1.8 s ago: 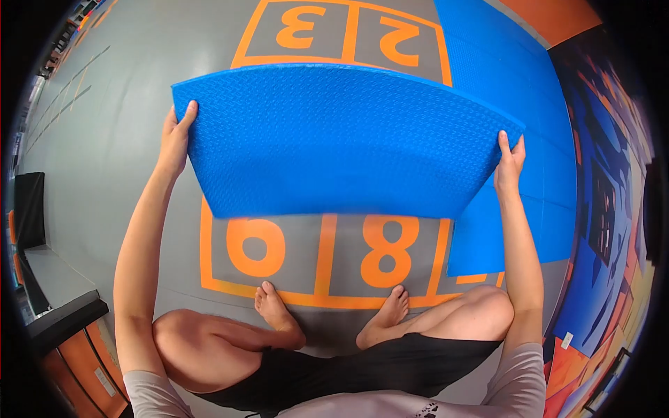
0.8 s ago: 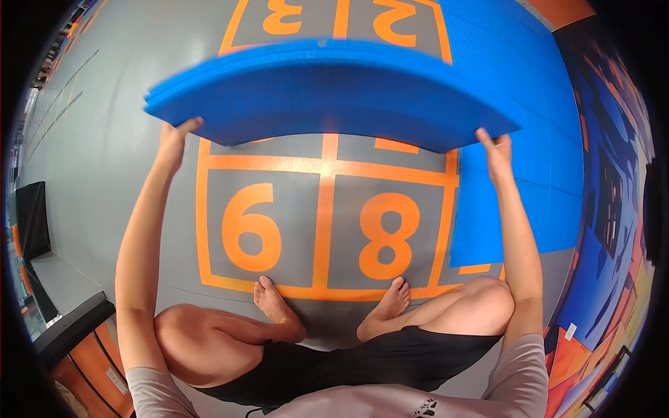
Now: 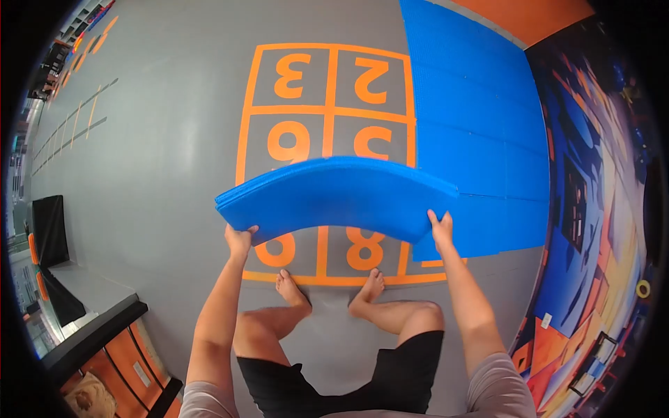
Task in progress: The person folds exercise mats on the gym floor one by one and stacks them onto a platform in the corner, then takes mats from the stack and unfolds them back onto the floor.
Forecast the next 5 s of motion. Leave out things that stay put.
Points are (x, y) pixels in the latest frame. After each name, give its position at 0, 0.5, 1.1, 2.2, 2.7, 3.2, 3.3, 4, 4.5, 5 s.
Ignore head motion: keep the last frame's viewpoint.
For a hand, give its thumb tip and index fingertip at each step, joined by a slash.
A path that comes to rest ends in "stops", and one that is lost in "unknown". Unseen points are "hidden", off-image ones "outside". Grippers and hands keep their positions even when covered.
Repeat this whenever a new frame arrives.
blue folding exercise mat: (337, 194) outside hidden hidden outside outside outside outside outside outside
right hand: (430, 210)/(435, 205) (619, 342)/(599, 330) unknown

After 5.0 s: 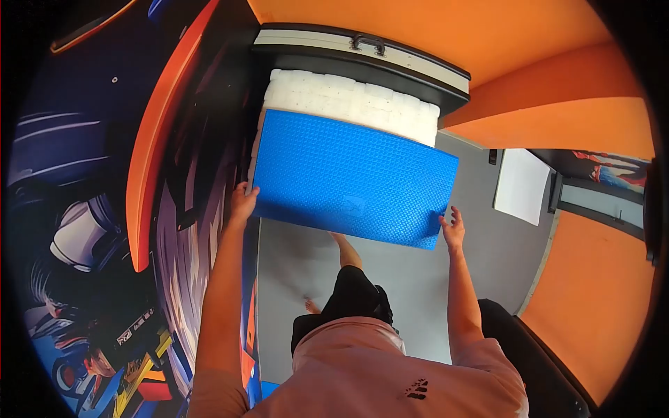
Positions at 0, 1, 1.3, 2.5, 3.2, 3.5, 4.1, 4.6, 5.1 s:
left hand: (257, 188)/(246, 184) outside outside outside outside outside outside (359, 403)/(358, 407) (362, 410)/(359, 413)
right hand: (440, 216)/(452, 208) (269, 407)/(268, 406) outside outside outside outside outside (320, 405)/(316, 407) (316, 409)/(315, 414)

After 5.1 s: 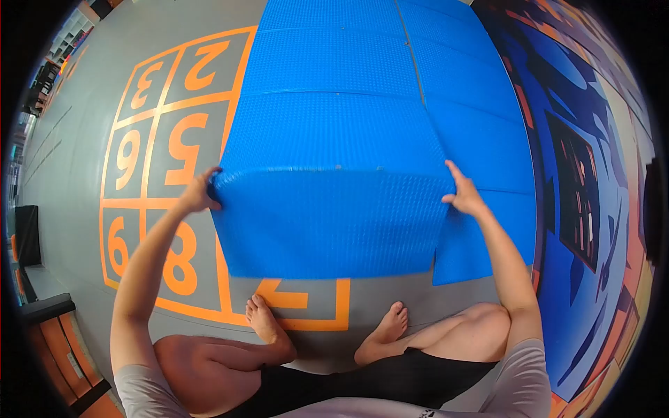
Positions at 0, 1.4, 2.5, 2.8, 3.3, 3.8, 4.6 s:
blue folding exercise mat: (332, 141) (323, 153) (325, 168) (322, 159) (325, 153) (334, 111) (339, 165)
left hand: (217, 206)/(221, 167) (215, 215)/(219, 210) (205, 174)/(198, 153) (212, 189)/(208, 195) (223, 186)/(223, 177) (225, 167)/(219, 152) (234, 199)/(227, 192)
right hand: (444, 198)/(446, 161) (417, 223)/(418, 214) (450, 172)/(456, 163) (428, 187)/(432, 188) (429, 189)/(433, 177) (438, 173)/(448, 160) (431, 207)/(439, 200)

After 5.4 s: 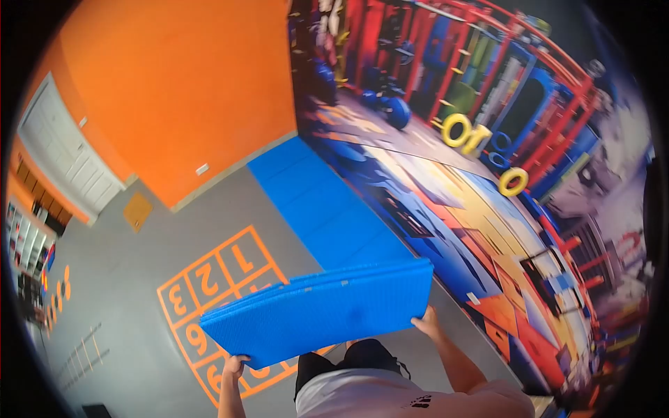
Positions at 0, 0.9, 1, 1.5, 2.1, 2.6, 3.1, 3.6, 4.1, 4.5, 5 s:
blue folding exercise mat: (322, 311) outside outside outside hidden hidden outside hidden outside hidden hidden
left hand: (249, 360)/(246, 344) (467, 364)/(474, 359) (484, 375)/(490, 371) (544, 405)/(540, 405) (589, 383)/(586, 386) (577, 400)/(576, 401) (572, 404)/(571, 402) (572, 413)/(572, 410) (574, 413)/(574, 411) (575, 412)/(574, 411) outside
right hand: (412, 317)/(413, 305) outside unknown

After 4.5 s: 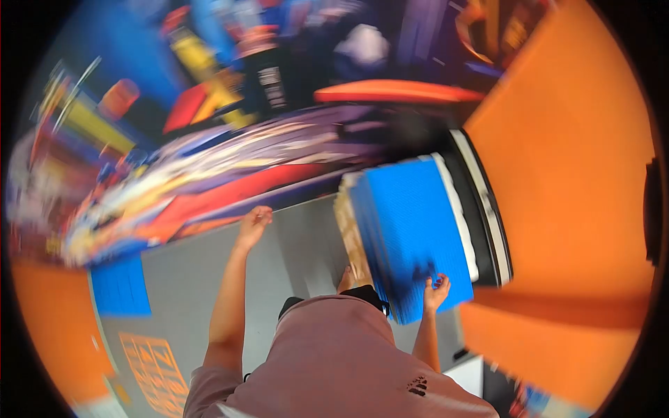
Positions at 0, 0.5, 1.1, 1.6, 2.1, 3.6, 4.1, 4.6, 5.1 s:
blue folding exercise mat: (120, 287) (120, 287) (120, 287) (120, 287) (120, 287) (120, 287) (121, 297) (110, 304) (130, 305)
left hand: (269, 216)/(270, 214) (170, 377)/(172, 374) outside (129, 375)/(130, 373) (101, 340)/(103, 339) (133, 317)/(131, 317) (133, 317)/(129, 317) (113, 329)/(116, 328) (137, 329)/(142, 331)
right hand: (428, 278)/(438, 275) (196, 268)/(194, 265) (161, 384)/(160, 385) (109, 328)/(109, 330) (90, 304)/(90, 304) (124, 271)/(122, 270) (125, 270)/(120, 273) (100, 273)/(101, 273) (126, 279)/(128, 274)

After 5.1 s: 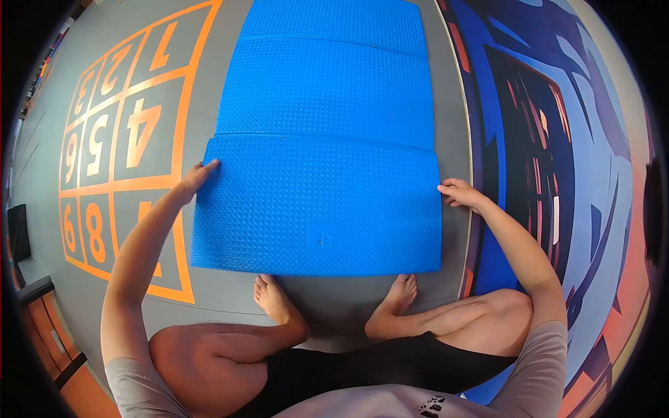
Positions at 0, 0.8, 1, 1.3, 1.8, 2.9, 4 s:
blue folding exercise mat: (324, 146) (338, 49) (339, 53) (328, 145) (330, 68) hidden hidden
left hand: (215, 161)/(211, 165) (149, 72)/(156, 40) (147, 65)/(154, 47) (225, 139)/(200, 129) (191, 82)/(193, 77) unknown
right hand: (437, 186)/(442, 183) (507, 101)/(520, 86) (507, 97)/(515, 83) (452, 135)/(457, 127) (464, 93)/(463, 86) unknown

